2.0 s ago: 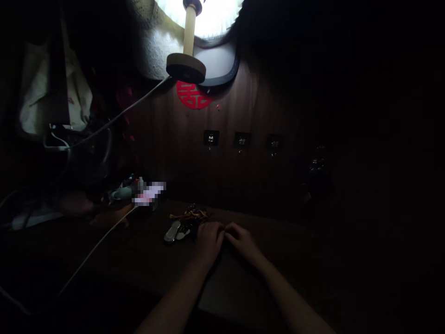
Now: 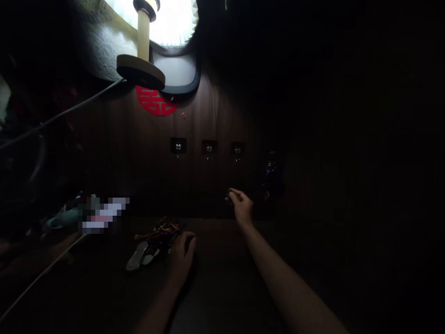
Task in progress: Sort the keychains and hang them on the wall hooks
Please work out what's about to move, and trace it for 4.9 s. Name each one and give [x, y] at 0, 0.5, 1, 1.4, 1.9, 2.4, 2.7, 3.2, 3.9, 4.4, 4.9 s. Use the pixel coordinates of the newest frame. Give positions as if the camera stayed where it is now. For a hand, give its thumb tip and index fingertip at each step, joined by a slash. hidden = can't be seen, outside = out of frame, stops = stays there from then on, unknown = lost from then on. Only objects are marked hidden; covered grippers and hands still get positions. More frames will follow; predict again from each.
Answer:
small key on a ring: [229, 196] [238, 165] [237, 167] stops
small metal keys on a ring: hidden hidden hidden hidden hidden [195, 243] [197, 241] [198, 239] [201, 240] [199, 244] [218, 216]
left hand: [194, 239]/[196, 238] [194, 239]/[197, 240] [193, 238]/[196, 239] [185, 236]/[188, 233] [168, 236]/[171, 227] [189, 246]/[195, 234] [195, 247]/[197, 239] [193, 239]/[194, 239] stops
right hand: [230, 192]/[229, 190] [240, 161]/[239, 158] [235, 173]/[238, 167] [227, 206]/[227, 202] [199, 248]/[190, 241] [207, 246]/[195, 242] [206, 241]/[196, 237] [197, 244]/[199, 226] [208, 233]/[204, 229] [202, 242]/[200, 242] [222, 210]/[221, 212]

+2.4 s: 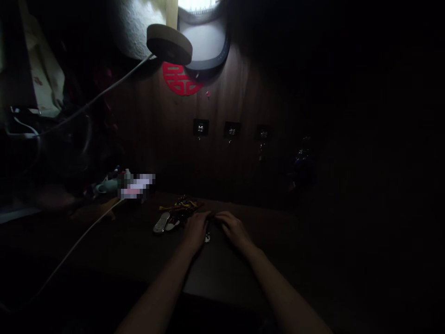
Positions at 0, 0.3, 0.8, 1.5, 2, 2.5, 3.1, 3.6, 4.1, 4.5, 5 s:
small metal keys on a ring: [211, 220] [214, 218] [215, 217] [218, 218] [216, 221] [236, 198] [263, 154] [261, 151] stops
left hand: [206, 222]/[212, 213] [211, 223]/[214, 217] [211, 216]/[211, 217] [210, 217]/[213, 221] [211, 215]/[213, 220] [211, 215]/[213, 219] [211, 215]/[213, 221] [209, 214]/[212, 218] [194, 208]/[198, 205] [191, 208]/[194, 204] [207, 225]/[213, 217]
right hand: [223, 225]/[212, 219] [222, 220]/[213, 215] [214, 221]/[216, 206] [225, 213]/[221, 210] [219, 219]/[217, 219] [241, 193]/[240, 195] [267, 145]/[269, 146] [259, 174]/[259, 172] [231, 213]/[227, 209] [218, 232]/[206, 224] [219, 228]/[216, 225]

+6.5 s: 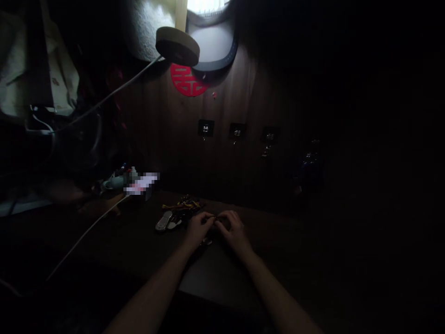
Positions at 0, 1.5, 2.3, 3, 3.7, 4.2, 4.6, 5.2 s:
small metal keys on a ring: [215, 223] [267, 153] [265, 152] hidden hidden hidden hidden hidden
small dark keys on a ring: hidden hidden hidden hidden [213, 221] [214, 219] [216, 220] [225, 217]
left hand: [213, 218]/[216, 218] [209, 217]/[211, 216] [203, 212]/[206, 211] [203, 216]/[208, 215] [210, 223]/[213, 216] [211, 217]/[214, 216] [210, 219]/[215, 222] [210, 216]/[213, 215]
right hand: [220, 220]/[218, 218] [273, 148]/[274, 150] [239, 202]/[238, 203] [220, 234]/[212, 227] [223, 226]/[210, 213] [221, 224]/[213, 212] [226, 222]/[217, 214] [230, 213]/[227, 213]

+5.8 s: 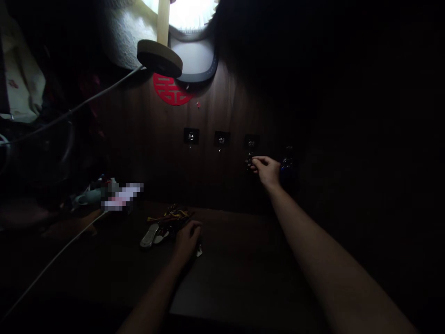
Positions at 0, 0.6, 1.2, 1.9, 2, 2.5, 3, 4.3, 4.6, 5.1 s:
bunch of three silver keys: [200, 250] [200, 250] [200, 250] [200, 250] [200, 250] [204, 244] [211, 235] [208, 234] [212, 230] [247, 193]
left hand: [199, 228]/[202, 226] [199, 227]/[203, 227] [199, 228]/[203, 227] [185, 217]/[190, 216] [182, 216]/[186, 215] [198, 227]/[202, 226] [209, 238]/[211, 235] [205, 231]/[206, 239] stops
right hand: [253, 160]/[252, 159] [253, 157]/[250, 155] [243, 194]/[243, 188] [220, 231]/[214, 227] [214, 237]/[207, 232] [208, 240]/[205, 241] [214, 228]/[211, 228] [211, 233]/[209, 233] [216, 227]/[214, 229] [249, 187]/[249, 190]

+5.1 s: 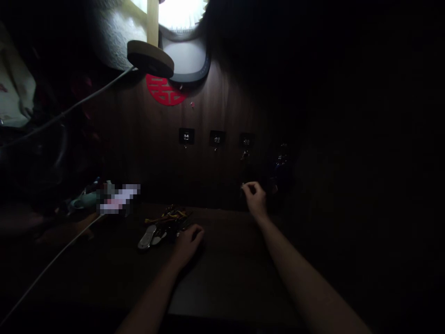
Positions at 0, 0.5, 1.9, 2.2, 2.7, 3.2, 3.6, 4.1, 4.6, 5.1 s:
bunch of three silver keys: [243, 191] [245, 155] [247, 158] stops
bunch of long silver keys: hidden hidden hidden hidden [180, 234] [193, 236] [200, 238] [202, 231] stops
left hand: [203, 231]/[205, 235] [204, 233]/[205, 238] [203, 232]/[205, 236] [193, 222]/[196, 224] [162, 217]/[163, 214] [167, 217]/[170, 214] [202, 240]/[203, 230] [200, 232]/[201, 229] [197, 227]/[197, 226] [203, 234]/[202, 220]
right hand: [245, 185]/[245, 188] [248, 150]/[249, 152] [241, 190]/[243, 182] [225, 216]/[222, 213] [196, 237]/[188, 225] [199, 238]/[195, 227] [204, 235]/[201, 232] [205, 225]/[203, 230] [205, 225]/[202, 228] [207, 226]/[205, 227]

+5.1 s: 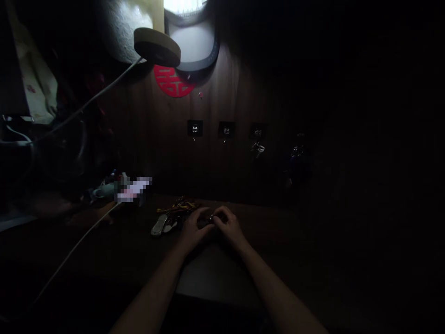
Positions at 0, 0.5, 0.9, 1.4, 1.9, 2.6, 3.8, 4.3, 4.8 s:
bunch of long silver keys: [211, 220] [212, 220] [219, 218] [251, 156] [256, 152] stops
black and blue keys with round white tag: [175, 224] [175, 224] [175, 224] [175, 224] [175, 224] [175, 224] [186, 225] [203, 232] [204, 231]
left hand: [212, 225]/[210, 211] [212, 224]/[209, 219] [208, 227]/[212, 223] [211, 231]/[213, 230] [211, 230]/[213, 229] [211, 231]/[213, 229] [209, 233]/[214, 222] [192, 212]/[198, 204] [187, 203]/[190, 199]
right hand: [215, 217]/[214, 218] [216, 218]/[215, 219] [221, 209]/[223, 211] [251, 150]/[253, 152] [259, 143]/[260, 145] [246, 186]/[245, 177] [229, 217]/[222, 216] [221, 217]/[215, 216] [221, 215]/[216, 216]

